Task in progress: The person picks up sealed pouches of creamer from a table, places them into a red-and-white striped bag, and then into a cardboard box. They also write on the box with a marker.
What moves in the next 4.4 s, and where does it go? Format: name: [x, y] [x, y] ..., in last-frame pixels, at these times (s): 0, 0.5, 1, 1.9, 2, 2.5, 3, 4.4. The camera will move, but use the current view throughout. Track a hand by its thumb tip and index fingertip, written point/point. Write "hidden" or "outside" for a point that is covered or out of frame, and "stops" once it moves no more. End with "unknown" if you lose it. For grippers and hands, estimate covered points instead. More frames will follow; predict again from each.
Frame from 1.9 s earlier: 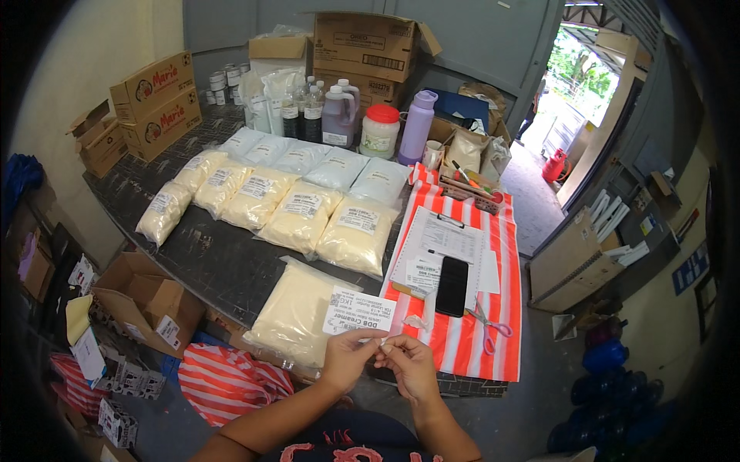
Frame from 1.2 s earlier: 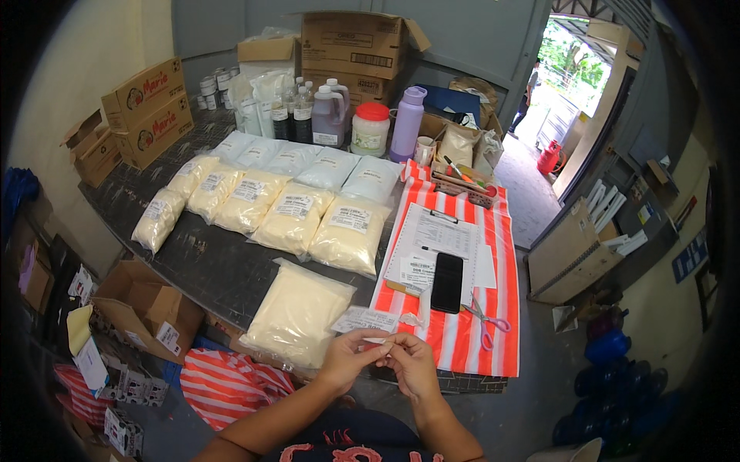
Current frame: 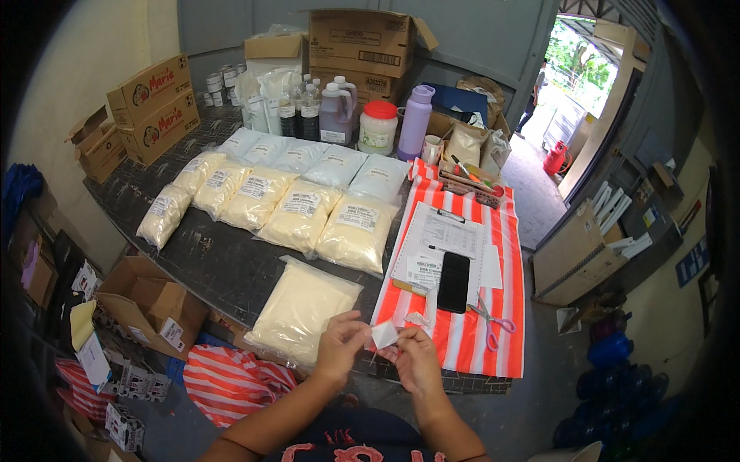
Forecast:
clear pouch of creamer powder: [302, 312] [302, 312] [302, 312] [302, 312] [302, 312] [302, 312] [304, 310] [191, 229]
white printed creamer label: [380, 335] [320, 300] [249, 290] [305, 314] [307, 314] [307, 310] [304, 308] [187, 224]
white label backing paper: [388, 336] [449, 348] [390, 356] [351, 319] [352, 320] [348, 316] hidden [226, 252]
left hand: [369, 332]/[368, 327] [287, 300]/[291, 297] [245, 292]/[238, 272] [296, 303]/[289, 288] [296, 304]/[290, 288] [296, 300]/[294, 283] [295, 305]/[297, 286] [183, 233]/[173, 210]
right hand: [400, 335]/[397, 332] [468, 322]/[461, 334] [393, 312]/[384, 321] [330, 316]/[336, 321] [332, 315]/[337, 320] [329, 312]/[339, 317] [331, 309]/[348, 301] [207, 236]/[222, 234]

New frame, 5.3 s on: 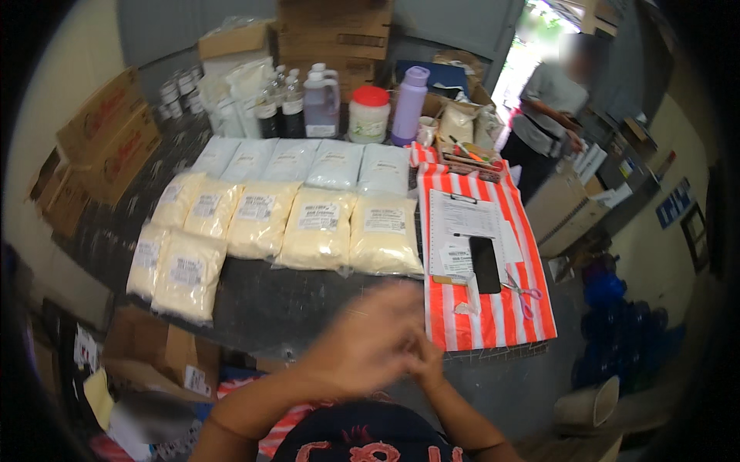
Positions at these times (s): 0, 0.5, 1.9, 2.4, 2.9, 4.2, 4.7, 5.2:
clear pouch of creamer powder: hidden hidden hidden hidden [272, 408] [260, 460] [388, 340] [408, 340]
red-and-white striped plastic bag: [281, 425] [281, 425] [281, 425] [265, 409] [268, 403] [274, 390] stops
white label backing paper: [405, 297] [472, 292] hidden hidden hidden [482, 280] stops
right hand: [411, 342]/[408, 328] [490, 290]/[483, 299] [308, 423]/[316, 401] [268, 428]/[271, 428] [262, 384]/[268, 377] outside [447, 289]/[452, 274] [369, 347]/[381, 303]

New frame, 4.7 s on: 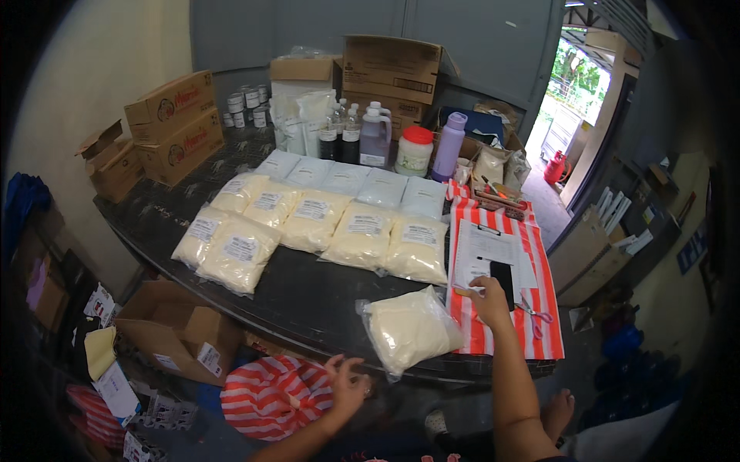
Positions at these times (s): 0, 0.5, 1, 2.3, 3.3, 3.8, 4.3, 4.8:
clear pouch of creamer powder: [409, 330] [427, 333] [428, 331] [413, 312] [404, 313] stops
white label backing paper: [498, 301] [498, 301] [498, 301] [498, 301] [499, 298] [485, 326] [511, 325] [511, 325]
left hand: [365, 375]/[356, 353] [331, 334]/[325, 320] [363, 302]/[360, 292] [411, 295]/[405, 262] [422, 332]/[416, 302] stops
right hand: [465, 288]/[470, 277] [393, 329]/[409, 293] [379, 312]/[393, 282] [507, 319]/[526, 309] [498, 321]/[504, 303] [496, 338]/[496, 334] [488, 303]/[492, 294] [469, 292]/[473, 289]

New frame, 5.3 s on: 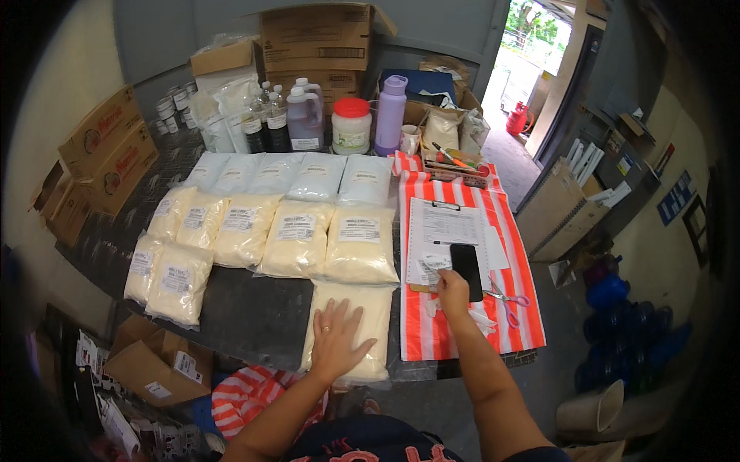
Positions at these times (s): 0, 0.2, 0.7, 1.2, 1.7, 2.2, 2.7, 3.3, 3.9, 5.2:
white printed creamer label: [434, 271] [441, 268] [339, 330] [327, 339] [322, 342] [329, 343] stops
left hand: [374, 341]/[360, 310] [375, 344]/[364, 312] [333, 340]/[321, 315] [315, 353]/[288, 322] [342, 363]/[338, 347] [346, 365]/[344, 349] [349, 366]/[345, 349] stops
right hand: [443, 278]/[442, 270] [452, 275]/[453, 272] [351, 356]/[352, 348] [360, 346]/[361, 345] [371, 355]/[366, 351] [376, 354]/[371, 353] stops

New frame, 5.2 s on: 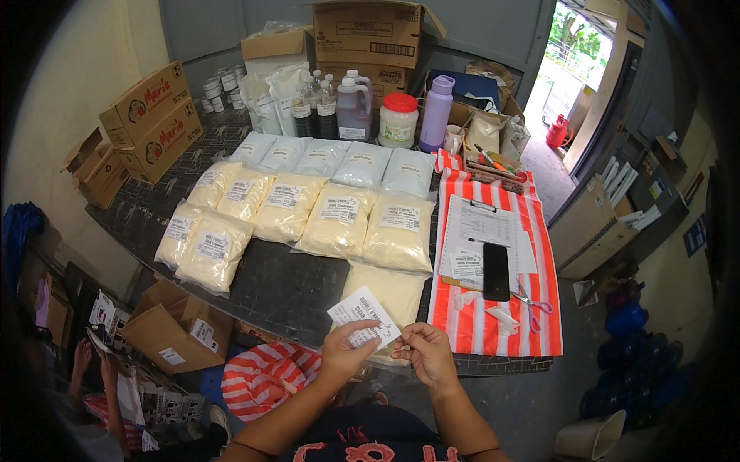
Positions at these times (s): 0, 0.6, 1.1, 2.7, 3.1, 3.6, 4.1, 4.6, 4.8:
white printed creamer label: [363, 319] [364, 319] [379, 328] [401, 336] [389, 338] [359, 320] [339, 318] [333, 319] [333, 325]
white label backing paper: [502, 318] [502, 318] [502, 318] [502, 318] [502, 318] [502, 318] [502, 318] [506, 310] [512, 297]
white label backing paper: hidden hidden hidden [413, 341] [404, 334] [476, 327] [521, 304] [516, 309] [512, 296]
left hand: [378, 341]/[377, 324] [377, 342]/[378, 326] [387, 343]/[390, 332] [370, 330]/[374, 325] [367, 327]/[373, 320] [331, 317]/[339, 315] [313, 315]/[318, 313] [304, 319]/[310, 316] [306, 320]/[313, 319]
right hand: [406, 332]/[401, 332] [406, 333]/[401, 333] [396, 336]/[392, 336] [431, 332]/[427, 334] [411, 337]/[417, 322] [490, 320]/[494, 315] [533, 299]/[526, 311] [502, 314]/[509, 312] [502, 307]/[503, 298]

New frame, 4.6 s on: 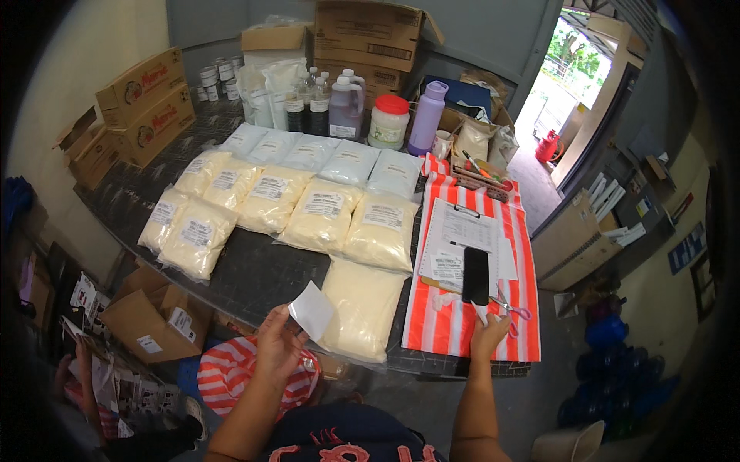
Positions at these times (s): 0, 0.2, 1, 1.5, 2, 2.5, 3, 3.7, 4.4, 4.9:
white printed creamer label: [311, 311] [311, 317] [302, 307] [370, 286] [560, 384] [618, 398] [655, 374] [653, 360] [643, 370] [585, 444]
white label backing paper: [484, 314] [491, 301] [435, 298] [471, 320] outside outside [600, 456] [596, 446] hidden hidden
white label backing paper: [495, 314] [491, 301] [434, 298] [468, 320] outside outside [600, 456] [596, 446] hidden hidden
small crumpled paper scrap: [443, 300] [443, 300] [446, 298] [476, 324] outside outside [602, 455] hidden hidden hidden
left hand: [283, 309]/[288, 307] [284, 310]/[291, 309] [279, 295]/[287, 293] [359, 270]/[373, 268] [565, 366]/[572, 366] [623, 385]/[623, 387] [658, 361]/[658, 363] [657, 356]/[655, 354] [642, 377]/[642, 374] outside/[579, 458]
right hand: [480, 318]/[488, 316] [481, 310]/[482, 302] [435, 309]/[448, 296] [463, 322]/[470, 325] outside outside [598, 456]/[598, 456] [609, 443]/[605, 445] unknown

